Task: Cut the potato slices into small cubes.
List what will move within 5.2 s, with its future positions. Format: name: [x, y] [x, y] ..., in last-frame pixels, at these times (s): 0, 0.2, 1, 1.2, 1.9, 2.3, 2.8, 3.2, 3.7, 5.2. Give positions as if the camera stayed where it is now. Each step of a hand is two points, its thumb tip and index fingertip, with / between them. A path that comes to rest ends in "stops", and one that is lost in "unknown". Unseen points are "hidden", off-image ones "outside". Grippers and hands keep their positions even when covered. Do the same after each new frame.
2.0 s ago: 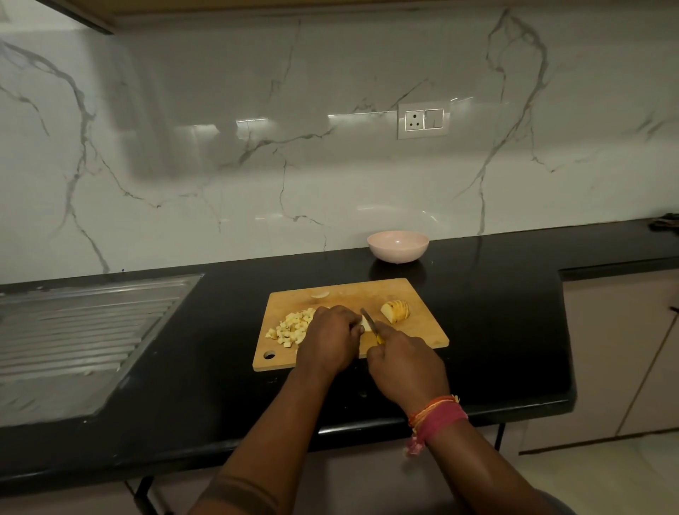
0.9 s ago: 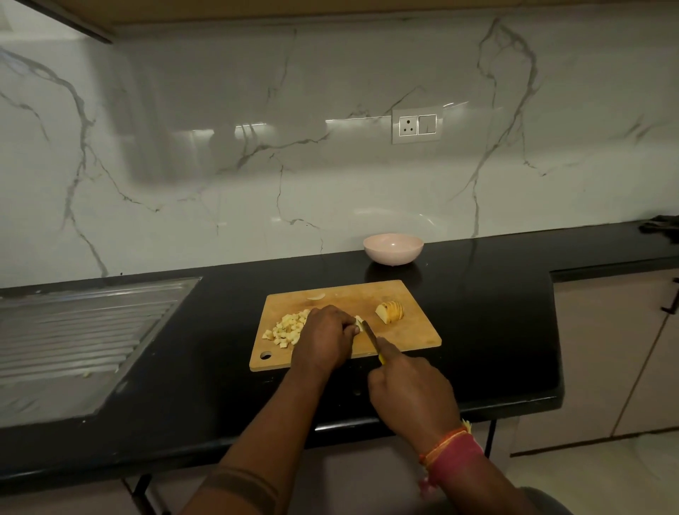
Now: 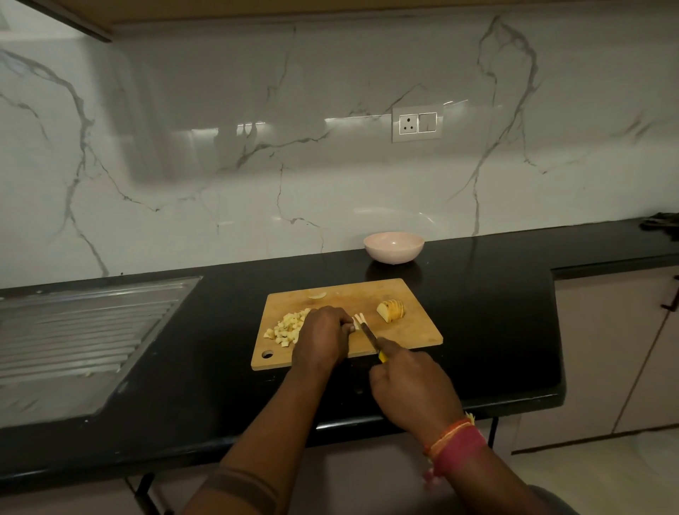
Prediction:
yellow-handled knife: [377, 346] [366, 339] [383, 330] [389, 323] [385, 328] [383, 326] [371, 324] [370, 332] [361, 323] [356, 326]
left hand: [351, 321]/[352, 320] [349, 321]/[352, 320] [345, 314]/[347, 315] [366, 310]/[343, 313] [360, 320]/[356, 326] [354, 318]/[353, 330] [356, 317]/[360, 317] [353, 318]/[358, 325] [348, 319]/[359, 319] [343, 319]/[348, 314]
right hand: [376, 359]/[371, 327] [362, 348]/[361, 314] [384, 337]/[377, 311] [390, 329]/[385, 308] [383, 334]/[381, 304] [381, 331]/[378, 306] [372, 332]/[368, 302] [370, 346]/[366, 312] [360, 332]/[355, 311] [354, 335]/[350, 309]

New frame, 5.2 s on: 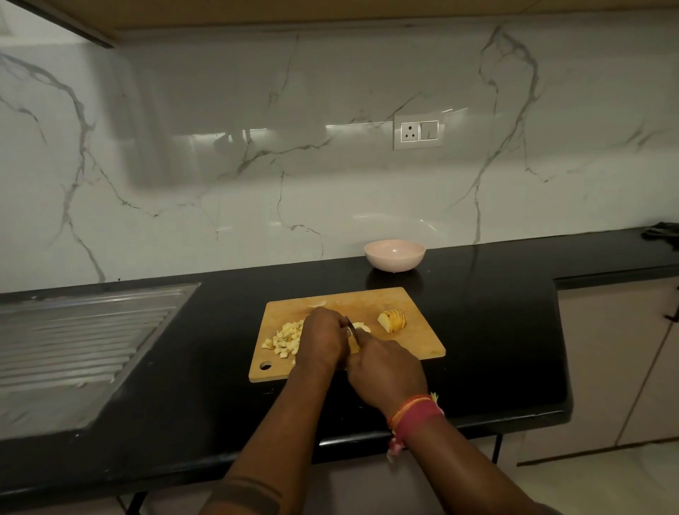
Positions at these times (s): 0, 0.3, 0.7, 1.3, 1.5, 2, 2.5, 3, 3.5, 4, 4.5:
yellow-handled knife: [356, 338] [360, 342] [377, 336] [375, 325] [398, 319] [400, 319] [383, 335] [379, 334] [370, 332] [382, 343] [372, 340]
pale potato slices: hidden hidden hidden hidden hidden [385, 317] [367, 327] [367, 327] [364, 328] stops
left hand: [343, 329]/[348, 324] [347, 328]/[349, 331] [346, 321]/[347, 316] [357, 314]/[359, 310] [391, 319]/[390, 303] [391, 325]/[386, 305] [364, 329]/[364, 319] [364, 328]/[363, 331] [362, 328]/[365, 342] [362, 327]/[364, 330] [360, 329]/[364, 332]
right hand: [355, 346]/[351, 319] [360, 357]/[353, 329] [372, 356]/[376, 313] [376, 332]/[376, 303] [395, 320]/[397, 300] [396, 324]/[398, 303] [386, 343]/[381, 313] [383, 346]/[378, 307] [371, 345]/[368, 318] [387, 366]/[383, 326] [371, 353]/[367, 324]

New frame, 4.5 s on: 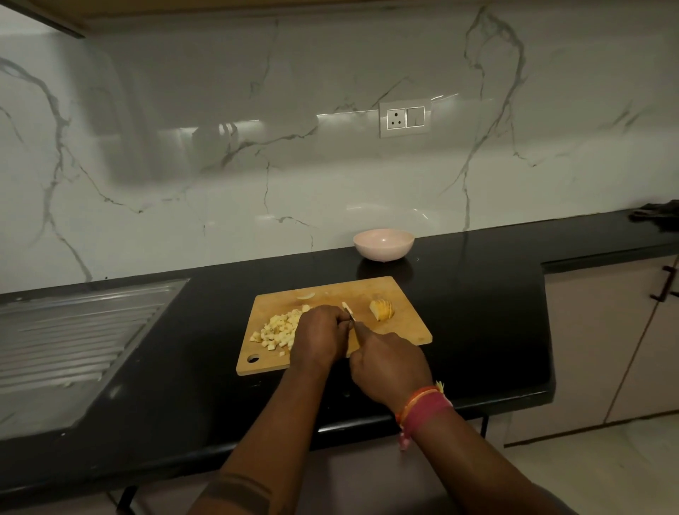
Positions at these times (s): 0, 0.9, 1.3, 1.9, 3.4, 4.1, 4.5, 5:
yellow-handled knife: [358, 329] [355, 328] [366, 340] [384, 328] [375, 324] [365, 324] [366, 331] [356, 322]
left hand: [347, 319]/[351, 322] [344, 319]/[347, 321] [345, 317]/[346, 317] [369, 325]/[357, 305] [336, 324]/[344, 297] [345, 312]/[353, 313] stops
right hand: [356, 342]/[353, 313] [357, 341]/[350, 312] [371, 352]/[360, 323] [386, 339]/[377, 311] [377, 329]/[371, 307] [367, 335]/[362, 302] [368, 352]/[367, 318] [355, 332]/[352, 307]

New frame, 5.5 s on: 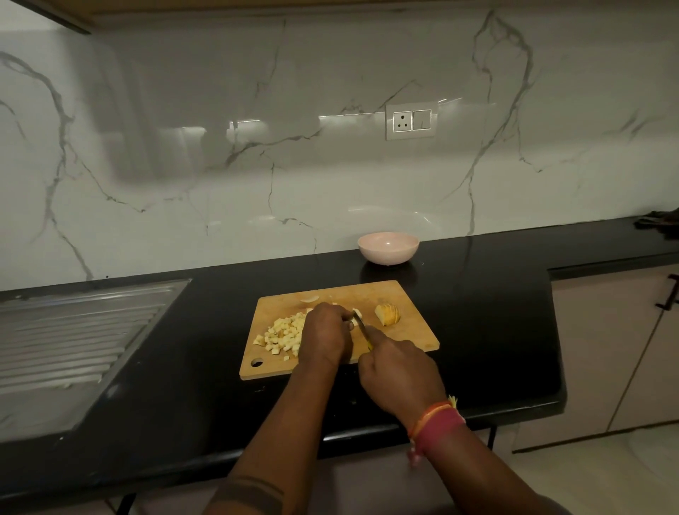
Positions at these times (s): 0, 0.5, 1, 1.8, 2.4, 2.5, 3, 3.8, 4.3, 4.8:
yellow-handled knife: [367, 333] [370, 342] [354, 328] [343, 330] [367, 323] [365, 322] [366, 329] [362, 334] [358, 329] [353, 329]
left hand: [347, 318]/[351, 309] [347, 317]/[349, 314] [343, 319]/[347, 318] [344, 306]/[333, 301] [351, 315]/[354, 309] [352, 314]/[349, 313] [347, 308]/[349, 309] [341, 308]/[343, 311] [340, 310]/[343, 310] [338, 318]/[338, 314]
right hand: [367, 346]/[363, 308] [373, 357]/[370, 320] [354, 340]/[349, 312] [346, 349]/[343, 321] [367, 334]/[368, 300] [366, 334]/[367, 301] [368, 346]/[368, 310] [365, 350]/[362, 317] [363, 345]/[358, 309] [357, 339]/[348, 317]

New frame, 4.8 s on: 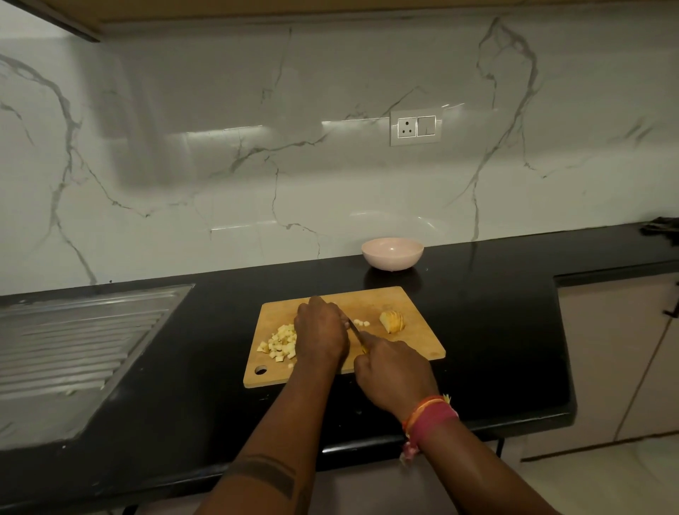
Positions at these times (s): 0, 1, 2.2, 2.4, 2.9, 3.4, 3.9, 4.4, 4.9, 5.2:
yellow-handled knife: [359, 337] [398, 328] [394, 331] [386, 337] [370, 333] [376, 340] [375, 343] [370, 344] [374, 347] [389, 351]
pale potato slices: hidden [385, 315] [373, 319] [363, 326] [366, 327] [364, 327] [366, 326] [360, 320] [365, 325] [368, 325]
left hand: [342, 325]/[342, 321] [389, 320]/[385, 299] [386, 330]/[374, 312] [365, 327]/[361, 317] [363, 327]/[364, 323] [365, 326]/[363, 325] [360, 325]/[362, 326] [357, 325]/[358, 327] [360, 335]/[371, 312] [352, 332]/[363, 317]
right hand: [362, 348]/[353, 324] [399, 335]/[400, 310] [395, 339]/[396, 312] [389, 347]/[389, 316] [371, 347]/[374, 313] [376, 365]/[379, 327] [380, 365]/[377, 329] [371, 362]/[366, 333] [375, 358]/[367, 329] [393, 359]/[379, 331]

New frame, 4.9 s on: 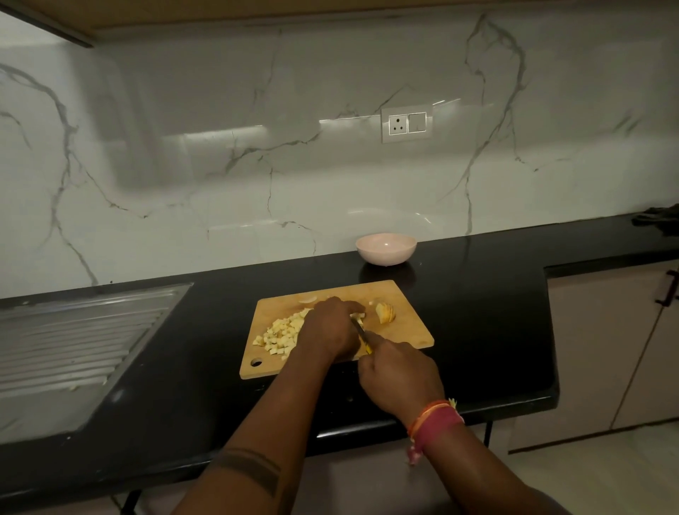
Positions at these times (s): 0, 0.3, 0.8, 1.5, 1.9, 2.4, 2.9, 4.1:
yellow-handled knife: [364, 338] [378, 341] [389, 328] [377, 341] [379, 333] [371, 324] [366, 327] [367, 330]
left hand: [353, 328]/[364, 305] [344, 325]/[356, 311] [373, 325]/[363, 308] [344, 325]/[346, 303] [361, 321]/[348, 304] [337, 324]/[343, 304] [340, 318]/[345, 305] [343, 318]/[352, 307]
right hand: [365, 347]/[358, 321] [382, 348]/[369, 322] [395, 332]/[386, 316] [376, 346]/[372, 322] [382, 339]/[377, 321] [374, 329]/[369, 309] [369, 331]/[361, 311] [368, 337]/[362, 309]

